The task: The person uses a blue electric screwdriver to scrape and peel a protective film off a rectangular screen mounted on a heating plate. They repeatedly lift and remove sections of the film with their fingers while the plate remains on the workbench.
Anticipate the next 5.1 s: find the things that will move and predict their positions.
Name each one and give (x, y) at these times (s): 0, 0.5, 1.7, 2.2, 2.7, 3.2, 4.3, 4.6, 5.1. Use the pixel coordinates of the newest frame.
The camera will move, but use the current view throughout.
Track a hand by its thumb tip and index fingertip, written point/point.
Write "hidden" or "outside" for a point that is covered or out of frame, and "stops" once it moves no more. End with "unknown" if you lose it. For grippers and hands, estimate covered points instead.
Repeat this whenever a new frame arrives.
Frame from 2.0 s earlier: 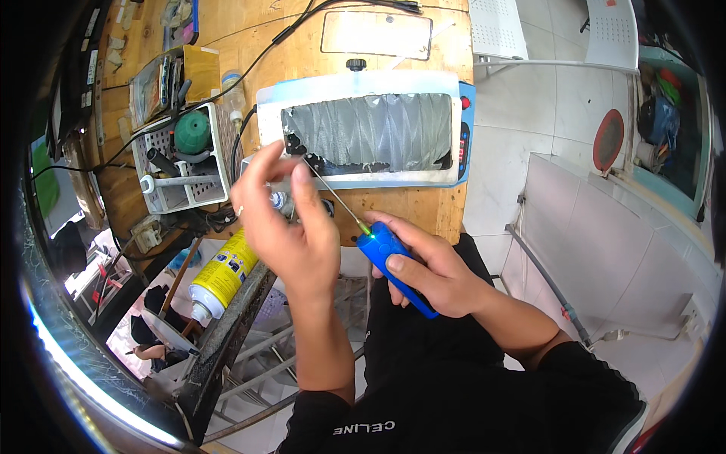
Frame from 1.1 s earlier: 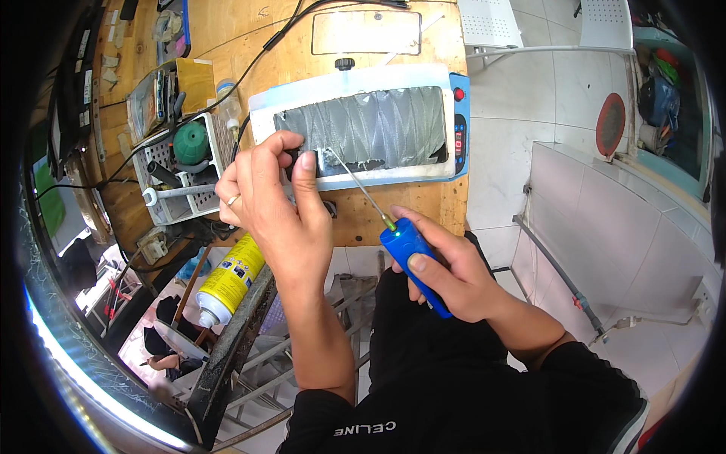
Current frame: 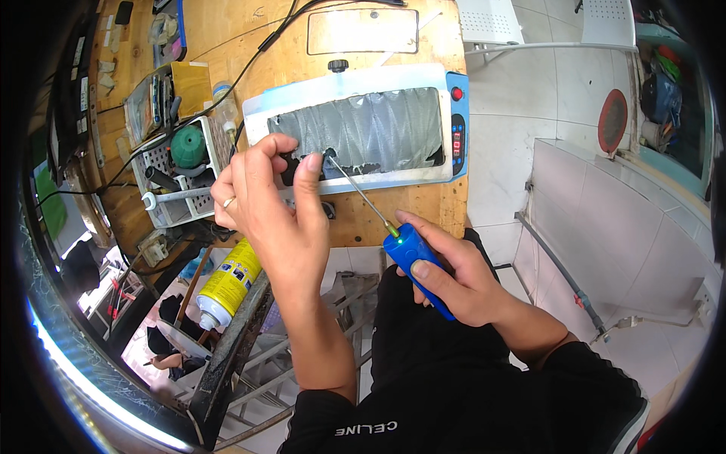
blue electric screwdriver: (412, 255) (413, 253) (385, 240) (381, 244) (390, 242) (399, 241) (409, 242) (410, 244) (414, 250)
left hand: (315, 156)/(290, 146) (317, 157)/(289, 143) (285, 150)/(265, 114) (296, 150)/(271, 119) (296, 148)/(285, 128) (306, 141)/(284, 126) (322, 138)/(278, 123) (316, 144)/(278, 124) (335, 138)/(280, 124)
right hand: (414, 266)/(399, 215) (416, 264)/(404, 214) (386, 252)/(372, 205) (381, 254)/(368, 210) (391, 253)/(377, 207) (400, 253)/(385, 204) (412, 252)/(398, 206) (413, 254)/(399, 207) unknown

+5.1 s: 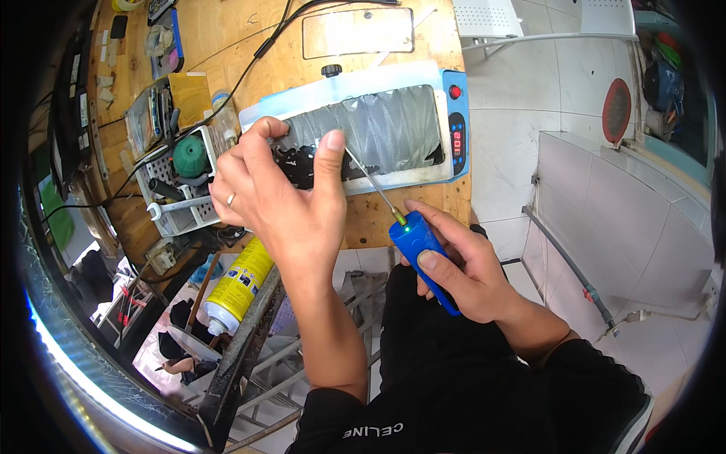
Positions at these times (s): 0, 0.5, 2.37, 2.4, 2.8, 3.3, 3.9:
blue electric screwdriver: (417, 251) (420, 256) (424, 261) (425, 260) (427, 265) (433, 265) (443, 265)
left hand: (333, 142)/(278, 131) (336, 149)/(311, 134) (343, 156)/(301, 129) (345, 156)/(301, 129) (348, 159)/(302, 132) (352, 162)/(305, 132) (349, 162)/(295, 130)

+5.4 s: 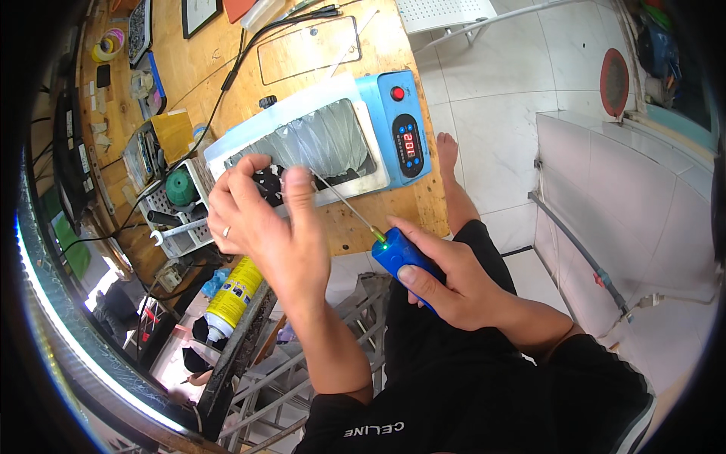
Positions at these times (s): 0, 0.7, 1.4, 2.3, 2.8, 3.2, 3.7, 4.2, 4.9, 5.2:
blue electric screwdriver: (400, 258) (412, 257) (417, 254) (420, 256) (421, 257) (422, 256) (400, 252) (391, 246) (376, 246) (372, 250)
left hand: (310, 170)/(257, 161) (313, 173)/(264, 165) (328, 170)/(260, 165) (340, 167)/(260, 162) (321, 170)/(260, 160) (309, 181)/(260, 165) (284, 183)/(259, 172) (268, 177)/(259, 172) (271, 168)/(260, 168) (274, 169)/(261, 171)
right hand: (404, 274)/(394, 220) (414, 273)/(401, 220) (422, 271)/(407, 219) unknown

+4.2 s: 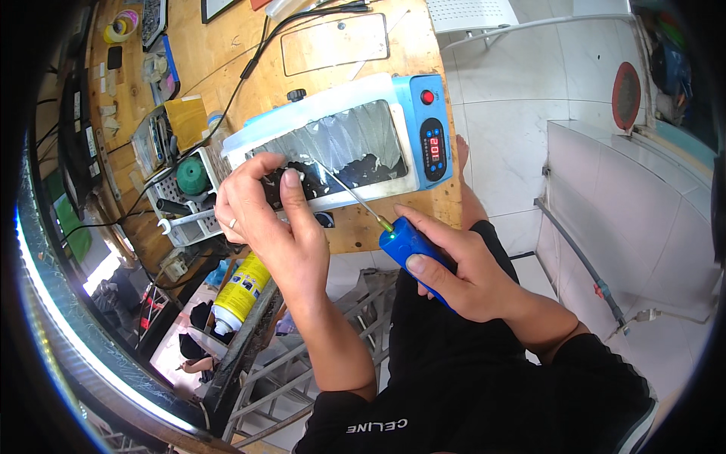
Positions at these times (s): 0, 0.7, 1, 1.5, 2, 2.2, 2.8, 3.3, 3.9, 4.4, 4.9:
blue electric screwdriver: (408, 247) (394, 247) (390, 251) (404, 250) (409, 254) (412, 254) (411, 250) (420, 251) (406, 282) (453, 86) (438, 76)
left hand: (290, 171)/(279, 166) (293, 162)/(280, 162) (297, 164)/(281, 165) (295, 171)/(283, 169) (297, 173)/(288, 161) (310, 157)/(288, 157) (310, 163)/(285, 159) (307, 167)/(283, 157) (296, 237)/(310, 237) (329, 236)/(331, 225) (458, 201)/(410, 147)
right hand: (411, 265)/(398, 224) (396, 262)/(384, 212) (393, 267)/(383, 215) (405, 264)/(395, 212) (411, 271)/(400, 219) (414, 268)/(403, 217) (415, 267)/(406, 214) (420, 270)/(411, 219) (408, 311)/(388, 241) (414, 141)/(449, 31) (400, 130)/(427, 27)

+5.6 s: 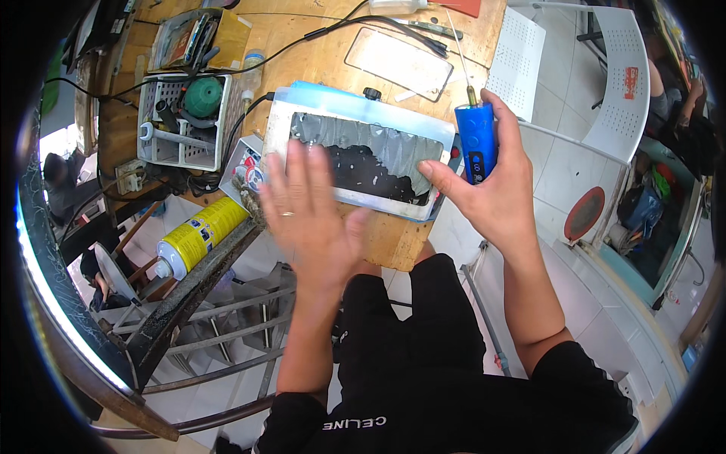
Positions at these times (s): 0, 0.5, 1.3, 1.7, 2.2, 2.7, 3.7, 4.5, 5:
blue electric screwdriver: (476, 138) (478, 139) (479, 141) (477, 142) (475, 140) (472, 141) (460, 229) (343, 248) (353, 250)
left hand: (375, 206)/(320, 149) (377, 202)/(333, 140) (397, 229)/(374, 161) (322, 195)/(267, 142) (324, 194)/(275, 136) (298, 183)/(248, 137) (288, 155)/(287, 122) (295, 146)/(297, 107) (300, 137)/(300, 125)
right hand: (425, 167)/(484, 99) (429, 163)/(484, 97) (428, 164)/(489, 101) (424, 164)/(492, 104) (423, 163)/(487, 102) (423, 164)/(484, 105) (449, 242)/(466, 173) (344, 255)/(341, 210) (353, 255)/(349, 211)

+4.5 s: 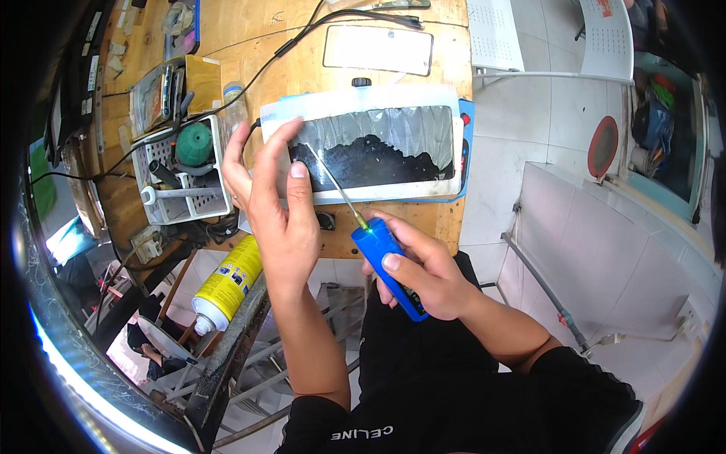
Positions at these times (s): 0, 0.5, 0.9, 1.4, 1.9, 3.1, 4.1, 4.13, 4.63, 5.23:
blue electric screwdriver: (380, 252) (391, 251) (387, 255) (390, 253) (391, 252) (395, 260) (408, 257) (409, 257) (411, 259) (421, 256)
left hand: (299, 164)/(288, 124) (301, 154)/(298, 141) (304, 146)/(293, 137) (305, 146)/(291, 136) (304, 143)/(286, 138) (327, 142)/(285, 141) (352, 137)/(326, 141) (352, 138)/(325, 142) (341, 140)/(321, 139) (351, 140)/(319, 140)
right hand: (383, 259)/(367, 215) (391, 256)/(375, 213) (390, 261)/(375, 216) (388, 264)/(376, 218) (390, 265)/(379, 215) (396, 268)/(389, 220) (408, 268)/(404, 218) (409, 268)/(405, 218) (414, 271)/(408, 220) (423, 270)/(418, 219)

